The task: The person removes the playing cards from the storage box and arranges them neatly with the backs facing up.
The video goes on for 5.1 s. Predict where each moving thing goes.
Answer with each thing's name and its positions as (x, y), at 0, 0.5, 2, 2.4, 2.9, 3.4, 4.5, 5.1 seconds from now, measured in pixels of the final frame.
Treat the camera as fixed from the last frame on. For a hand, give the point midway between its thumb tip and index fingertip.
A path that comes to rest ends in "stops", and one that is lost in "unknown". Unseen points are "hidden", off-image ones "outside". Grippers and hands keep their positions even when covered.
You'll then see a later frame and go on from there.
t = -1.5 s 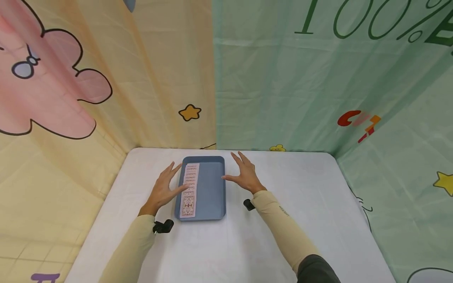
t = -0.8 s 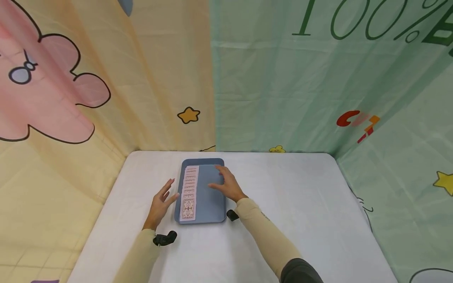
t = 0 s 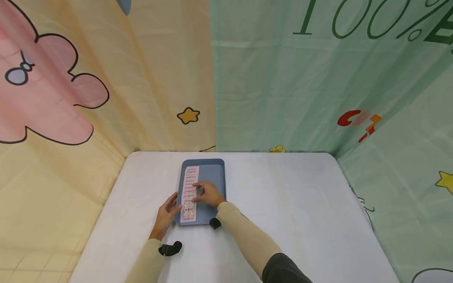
red-backed playing card: (188, 211) (188, 211) (188, 211) (188, 210) (191, 206) (203, 197) (236, 174) (240, 173)
right hand: (190, 194) (186, 203) (186, 207) (185, 204) (190, 199) (201, 189) (236, 166) (241, 167)

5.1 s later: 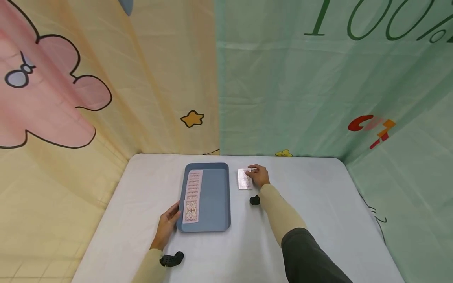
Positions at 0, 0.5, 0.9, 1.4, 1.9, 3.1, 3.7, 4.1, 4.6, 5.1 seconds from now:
right hand: (246, 171) (246, 170) (248, 170) (247, 172) (236, 175) (197, 195) (189, 202) (189, 203) (188, 206) (188, 207)

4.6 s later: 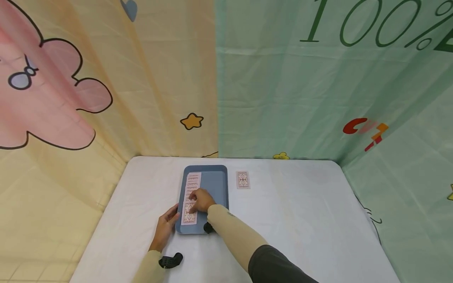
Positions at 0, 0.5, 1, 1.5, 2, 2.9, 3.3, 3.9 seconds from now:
red-backed playing card: (189, 214) (189, 214) (190, 214) (190, 214) (190, 216) (190, 220) (193, 217) (209, 205)
right hand: (187, 208) (187, 209) (187, 209) (187, 208) (186, 211) (185, 213) (187, 208) (202, 196)

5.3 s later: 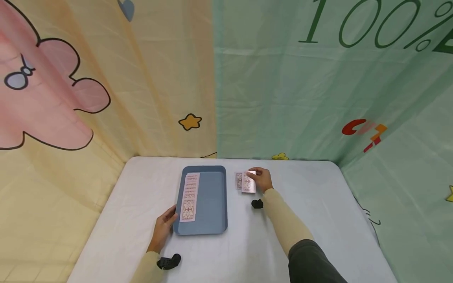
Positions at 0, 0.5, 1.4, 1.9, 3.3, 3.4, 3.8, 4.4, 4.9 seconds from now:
red-backed playing card: (248, 182) (257, 182) (257, 181) hidden (258, 181) stops
right hand: (246, 173) (255, 173) (259, 172) (250, 175) (196, 189) (195, 190) (190, 196) (188, 200) (186, 205)

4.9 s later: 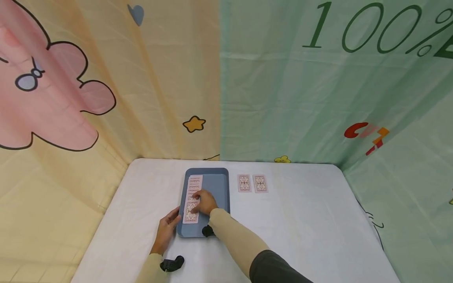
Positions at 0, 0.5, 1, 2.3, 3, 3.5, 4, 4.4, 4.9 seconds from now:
red-backed playing card: (191, 212) (191, 213) (192, 213) (208, 204) (235, 197) (246, 200) (246, 204) stops
right hand: (189, 206) (189, 209) (189, 208) (204, 195) (233, 189) (244, 194) stops

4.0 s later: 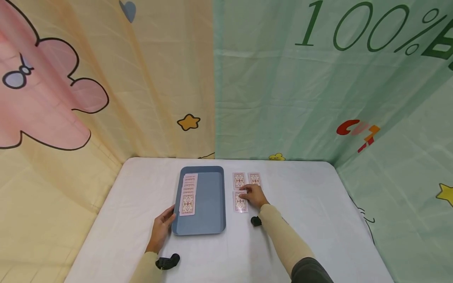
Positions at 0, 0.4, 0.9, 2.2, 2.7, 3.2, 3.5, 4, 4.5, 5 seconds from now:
right hand: (238, 194) (239, 195) (239, 192) (193, 192) (188, 199) stops

